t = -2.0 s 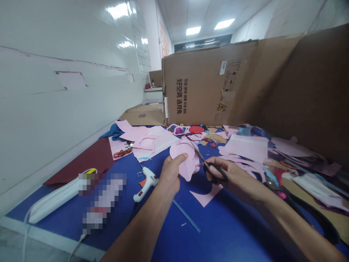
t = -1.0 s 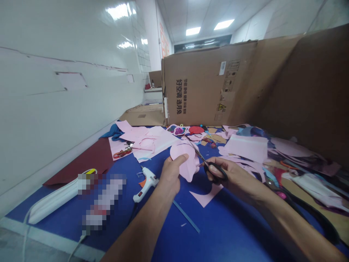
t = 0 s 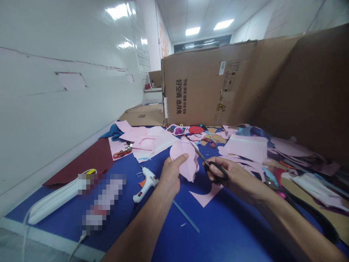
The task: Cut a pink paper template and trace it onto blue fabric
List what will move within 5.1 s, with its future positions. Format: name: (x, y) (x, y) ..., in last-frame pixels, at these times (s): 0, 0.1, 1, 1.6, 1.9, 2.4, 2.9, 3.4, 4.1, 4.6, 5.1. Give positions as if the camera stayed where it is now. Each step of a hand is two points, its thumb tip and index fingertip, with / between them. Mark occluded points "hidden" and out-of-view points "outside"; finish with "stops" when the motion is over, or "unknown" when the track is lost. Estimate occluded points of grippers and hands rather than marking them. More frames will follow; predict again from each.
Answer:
small black-handled scissors: (208, 165) (208, 165) (211, 166) (214, 169) (227, 174) (234, 161) (226, 167) hidden hidden hidden hidden
pink gourd-shaped paper template: (184, 159) (184, 159) (185, 159) (185, 159) (185, 160) (185, 159) (189, 159) (189, 156) (199, 169) (198, 174) (197, 172)
pink paper outline ring: hidden hidden hidden hidden (196, 165) (197, 165) (201, 167) (199, 160) (186, 170) (184, 174) (184, 176)
left hand: (191, 154)/(187, 153) (191, 154)/(188, 153) (192, 155)/(189, 153) (192, 155)/(188, 153) (188, 154)/(186, 152) (188, 153)/(187, 150) (194, 155)/(192, 152) (198, 156)/(191, 152) (195, 155)/(190, 156) (198, 163)/(192, 165) (195, 160)/(191, 161)
right hand: (209, 166)/(207, 170) (209, 166)/(206, 169) (212, 168)/(206, 169) (213, 174)/(210, 172) (229, 181)/(226, 179) (227, 163)/(229, 161) (231, 175)/(229, 174) (201, 164)/(207, 171) (210, 180)/(216, 181) (206, 177)/(209, 180) (204, 173)/(211, 178)

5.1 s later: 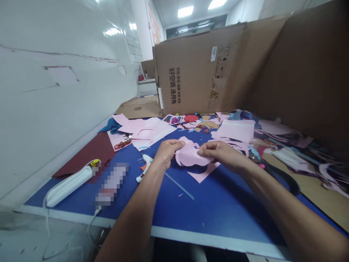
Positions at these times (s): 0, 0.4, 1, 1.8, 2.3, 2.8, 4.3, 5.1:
pink gourd-shaped paper template: (190, 154) (193, 153) (202, 185) stops
pink paper outline ring: (179, 158) (178, 156) (179, 142) (196, 147) (195, 163) (196, 151) (194, 137) (213, 120)
left hand: (188, 143)/(184, 145) (185, 141)/(182, 145) (179, 131)/(176, 137) (190, 138)/(188, 142) (200, 148)/(194, 150) (196, 143)/(191, 147) (192, 141)/(190, 144) (181, 138)/(179, 137)
right hand: (195, 152)/(201, 157) (198, 153)/(203, 156) (199, 143)/(198, 138) (206, 138)/(212, 145) (199, 154)/(203, 155) (203, 141)/(206, 146) (201, 139)/(201, 144) (221, 126)/(225, 131)

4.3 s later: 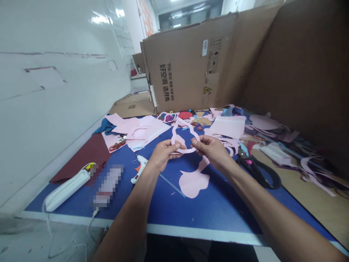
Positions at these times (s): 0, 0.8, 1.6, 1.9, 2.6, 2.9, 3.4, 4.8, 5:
pink paper outline ring: (184, 138) (203, 122) (213, 135) (212, 135) (201, 138) (196, 140) (191, 140) (172, 149) (169, 148)
left hand: (183, 143)/(182, 145) (173, 139)/(171, 138) (192, 178)/(190, 169) (192, 176)/(188, 170) (186, 161)/(184, 154) (185, 161)/(184, 155) (170, 140)/(166, 134) (168, 142)/(168, 137) (166, 142)/(165, 136)
right hand: (190, 141)/(192, 145) (211, 127)/(214, 131) (214, 127)/(220, 131) (212, 130)/(219, 132) (208, 133)/(212, 135) (202, 137)/(206, 138) (201, 138)/(201, 135) (188, 151)/(190, 149) (191, 150)/(193, 148)

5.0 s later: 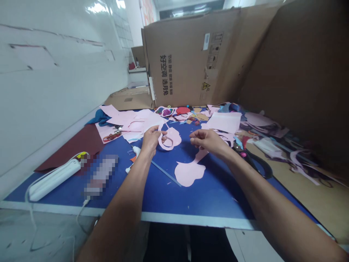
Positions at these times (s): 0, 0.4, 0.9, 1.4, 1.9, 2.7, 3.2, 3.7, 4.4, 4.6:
pink gourd-shaped paper template: (189, 173) (188, 173) (187, 173) (186, 153) (187, 141) (183, 149) (182, 154) (183, 153) (182, 153) (179, 149)
pink paper outline ring: (166, 138) (166, 133) (163, 133) (160, 130) stops
left hand: (163, 134)/(163, 128) (164, 130)/(163, 124) (176, 145)/(180, 138) (191, 145)/(192, 143) (188, 141)/(185, 146) (188, 140)/(182, 139) (182, 137)/(179, 138) (178, 127)/(178, 134) (181, 134)/(177, 137) (178, 131)/(174, 135)
right hand: (188, 141)/(190, 140) (193, 171)/(196, 160) (199, 174)/(194, 164) (194, 156)/(195, 155) (188, 134)/(192, 136) (183, 148)/(193, 148) (181, 153)/(191, 151) stops

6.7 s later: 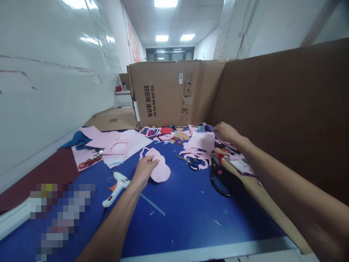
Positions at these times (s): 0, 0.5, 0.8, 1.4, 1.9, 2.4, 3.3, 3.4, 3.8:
pink gourd-shaped paper template: (159, 169) (155, 167) (155, 171) (148, 183) (148, 183) (148, 183) (148, 183) (148, 183) hidden
blue floral satin fabric: (212, 123) (215, 118) (232, 108) (205, 134) (185, 166) (184, 177) (191, 192) (192, 202) (187, 188)
left hand: (162, 160)/(160, 161) (157, 162)/(158, 162) (153, 163)/(153, 158) (169, 158)/(159, 142) (163, 154)/(162, 157) (167, 155)/(165, 158) (190, 192)/(182, 192) (193, 199)/(186, 198) (180, 173)/(175, 175)

